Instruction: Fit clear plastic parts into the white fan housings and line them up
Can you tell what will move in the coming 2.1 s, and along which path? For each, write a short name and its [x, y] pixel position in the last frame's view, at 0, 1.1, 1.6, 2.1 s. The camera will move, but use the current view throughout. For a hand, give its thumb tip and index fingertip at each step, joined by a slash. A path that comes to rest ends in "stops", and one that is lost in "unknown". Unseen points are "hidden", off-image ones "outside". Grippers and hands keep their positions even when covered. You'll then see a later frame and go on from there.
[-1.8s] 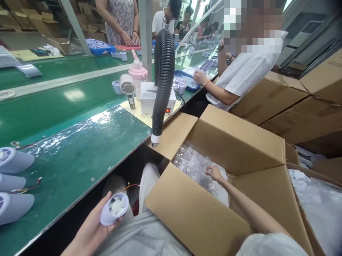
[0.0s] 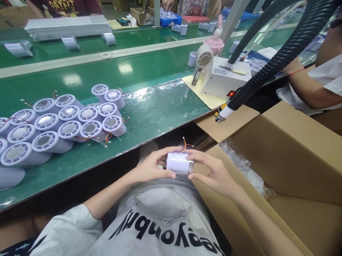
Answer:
left hand: [176, 177]/[182, 148] [177, 188]/[188, 155] [179, 182]/[185, 155] [177, 183]/[184, 149]
right hand: [188, 175]/[185, 160] [194, 159]/[189, 163] [195, 152]/[181, 168] [191, 179]/[186, 154]

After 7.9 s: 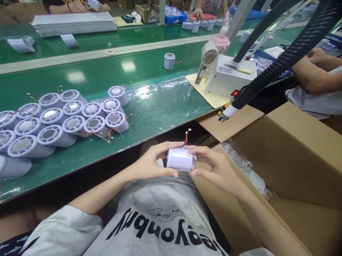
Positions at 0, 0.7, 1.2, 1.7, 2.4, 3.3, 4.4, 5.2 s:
white fan housing with wires: [180, 159] [179, 161] [178, 164] [178, 165] [203, 133] [204, 139] [192, 144] [191, 161]
clear plastic sleeve: [189, 161] [189, 163] [191, 166] [189, 167] [216, 139] [224, 143] [222, 150] [210, 167]
left hand: [179, 179]/[186, 144] [176, 181]/[184, 143] [175, 184]/[184, 146] [174, 186]/[184, 148] [217, 124]/[214, 123] [214, 137]/[211, 129] [206, 140]/[204, 138] [195, 182]/[207, 146]
right hand: [190, 173]/[188, 154] [190, 172]/[189, 153] [190, 181]/[189, 157] [191, 172]/[188, 156] [219, 137]/[217, 134] [224, 142]/[223, 137] [231, 147]/[221, 141] [207, 178]/[208, 158]

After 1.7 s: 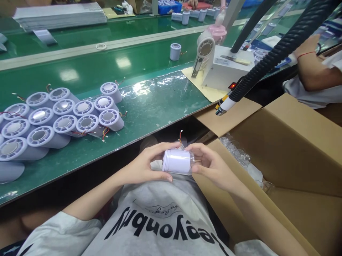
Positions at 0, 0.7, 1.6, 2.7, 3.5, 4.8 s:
white fan housing with wires: [177, 161] [210, 126] [212, 133] [200, 139] [197, 159] [193, 165]
clear plastic sleeve: [186, 163] [214, 133] [222, 137] [220, 145] [208, 162] [202, 168]
left hand: [172, 183]/[180, 144] [215, 118]/[212, 117] [211, 132]/[209, 123] [203, 135]/[201, 133] [193, 178]/[204, 141] unknown
right hand: [188, 168]/[185, 152] [216, 131]/[214, 128] [222, 136]/[221, 132] [229, 141]/[219, 135] [205, 173]/[205, 154] [208, 151]/[198, 162]

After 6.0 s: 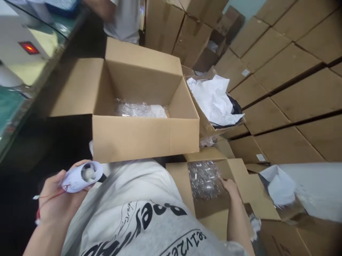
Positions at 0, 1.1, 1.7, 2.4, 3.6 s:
white fan housing with wires: [82, 177] outside outside outside outside
clear plastic sleeve: hidden [117, 102] [29, 161] outside outside
left hand: [69, 167]/[85, 163] [21, 189]/[28, 184] [46, 172]/[60, 170] [33, 190]/[16, 167] [41, 210]/[1, 173]
right hand: [219, 166]/[222, 171] [114, 104]/[116, 105] [82, 156]/[58, 166] [41, 179]/[30, 175] [26, 169]/[40, 166]

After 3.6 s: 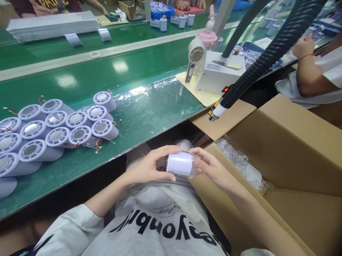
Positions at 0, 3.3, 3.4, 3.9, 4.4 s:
white fan housing with wires: [180, 164] [110, 65] stops
clear plastic sleeve: [189, 165] [112, 69] stops
white fan housing with wires: [104, 100] [158, 145] [164, 155] [168, 158] [177, 157]
clear plastic sleeve: hidden [204, 161] [187, 161] [184, 160] [184, 157]
left hand: [177, 184]/[184, 149] [152, 123]/[163, 135] [159, 128]/[173, 146] [176, 163]/[176, 140] [178, 171]/[182, 146]
right hand: [192, 159]/[187, 155] [206, 163]/[198, 149] [192, 163]/[182, 151] [181, 171]/[183, 167] [187, 150]/[190, 159]

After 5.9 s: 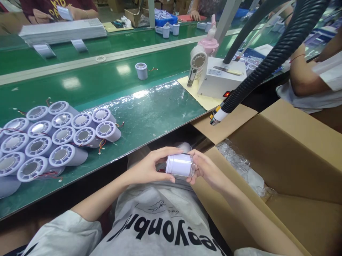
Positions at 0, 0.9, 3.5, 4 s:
white fan housing with wires: [179, 165] [178, 164] [125, 74] [125, 74]
clear plastic sleeve: [188, 166] [186, 165] [126, 77] [126, 77]
white fan housing with wires: [108, 132] [108, 132] [126, 122] [159, 145]
left hand: [176, 185]/[184, 152] [177, 176]/[182, 151] [116, 109]/[122, 115] [156, 139]/[163, 149]
right hand: [191, 154]/[187, 160] [188, 179]/[183, 157] unknown

